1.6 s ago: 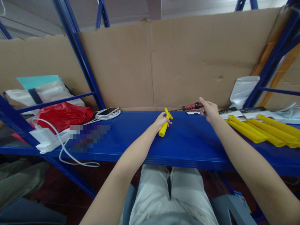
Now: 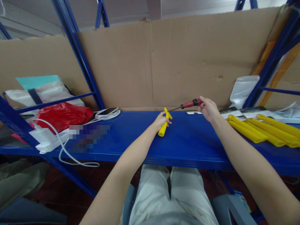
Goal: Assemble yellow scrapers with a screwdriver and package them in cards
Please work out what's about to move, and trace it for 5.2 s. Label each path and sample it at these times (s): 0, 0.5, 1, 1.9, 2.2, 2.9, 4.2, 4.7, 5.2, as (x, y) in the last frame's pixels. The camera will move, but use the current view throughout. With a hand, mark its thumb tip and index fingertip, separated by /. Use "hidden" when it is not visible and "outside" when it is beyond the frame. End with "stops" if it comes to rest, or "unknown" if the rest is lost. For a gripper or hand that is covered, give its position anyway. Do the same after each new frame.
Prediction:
right hand: (198, 94)/(203, 101) (199, 95)/(202, 99) (201, 94)/(200, 99) (201, 93)/(201, 100) (200, 93)/(203, 101) (198, 95)/(198, 99) (198, 99)/(203, 105) (200, 100)/(204, 105) (200, 103)/(202, 106)

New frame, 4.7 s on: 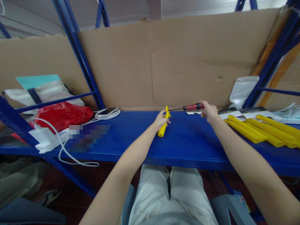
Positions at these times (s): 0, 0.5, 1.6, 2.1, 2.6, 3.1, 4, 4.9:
red and black screwdriver: (189, 108) (190, 108) (177, 120) (174, 121) stops
right hand: (200, 100)/(204, 105) (200, 103)/(202, 106) (186, 114)/(190, 121) (181, 116)/(186, 123) (195, 117)/(196, 116) (194, 115)/(196, 114) (195, 116)/(198, 115) (196, 117)/(202, 114)

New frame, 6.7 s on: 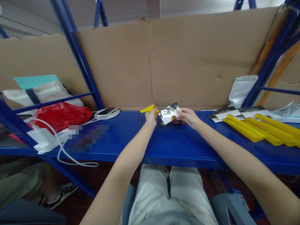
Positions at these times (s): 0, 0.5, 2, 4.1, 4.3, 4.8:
yellow T-shaped scraper: (154, 111) (170, 117) (181, 127) hidden hidden hidden
black and white packaging card: (170, 113) (169, 112) (168, 118) hidden (205, 114) (205, 114)
left hand: (156, 108)/(155, 106) (162, 106)/(161, 106) (165, 114)/(162, 111) (162, 114)/(162, 109) (154, 114)/(154, 108) (122, 121)/(117, 116)
right hand: (175, 111)/(176, 112) (174, 110)/(176, 112) (171, 124)/(170, 111) unknown

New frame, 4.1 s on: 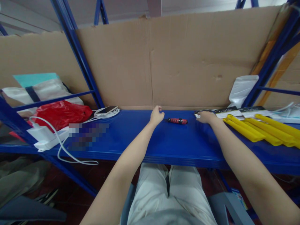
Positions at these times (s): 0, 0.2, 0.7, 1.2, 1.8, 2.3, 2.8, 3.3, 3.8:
red and black screwdriver: (174, 120) (174, 120) (174, 120) (174, 120) (174, 120) (183, 117) (188, 115) stops
left hand: (162, 113)/(162, 109) (154, 113)/(154, 107) (122, 120)/(117, 115) (147, 110)/(143, 100) (157, 115)/(158, 109) (158, 115)/(159, 109) (158, 115)/(159, 110) (161, 120)/(163, 119) (161, 121)/(164, 120)

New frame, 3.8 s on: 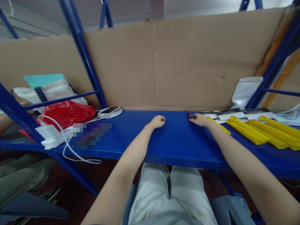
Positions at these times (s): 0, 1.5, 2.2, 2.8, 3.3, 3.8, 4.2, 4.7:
yellow T-shaped scraper: (217, 124) (217, 124) (214, 125) (207, 117) (185, 122) (179, 125) (175, 124) (170, 116)
black and white packaging card: (208, 114) (208, 114) (204, 115) (200, 105) (174, 112) (172, 112) stops
left hand: (163, 122)/(166, 121) (164, 122)/(166, 121) (164, 122)/(166, 121) (169, 117)/(169, 115) (177, 122)/(177, 115) (175, 115)/(176, 114) (167, 111)/(170, 111) (158, 104)/(164, 106)
right hand: (190, 119)/(192, 117) (206, 122)/(210, 119) (206, 120)/(209, 118) (201, 113)/(203, 112) (180, 117)/(179, 114) (174, 120)/(175, 118) (177, 115)/(178, 115) (178, 114)/(178, 116)

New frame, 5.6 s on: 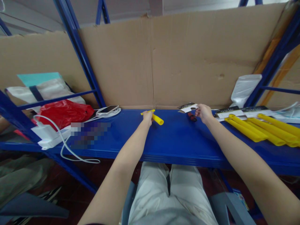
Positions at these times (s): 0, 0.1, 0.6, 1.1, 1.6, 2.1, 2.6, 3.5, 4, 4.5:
yellow T-shaped scraper: (154, 117) (155, 117) (156, 119) (158, 120) (160, 120) (161, 121) (160, 122) (157, 123) stops
red and black screwdriver: (190, 116) (190, 116) (190, 116) (190, 116) (190, 116) (190, 116) (190, 116) (188, 114) (178, 111) (181, 107)
black and white packaging card: (188, 108) (192, 107) (198, 111) stops
left hand: (153, 112)/(149, 109) (154, 113)/(149, 109) (156, 114)/(149, 110) (157, 114)/(151, 111) (160, 115)/(153, 111) (162, 115)/(155, 111) (162, 116)/(157, 111) (160, 114)/(165, 115) (161, 116)/(163, 115) (162, 116)/(163, 116)
right hand: (195, 106)/(197, 107) (199, 108)/(201, 107) (203, 113)/(204, 108) (193, 117)/(191, 114) stops

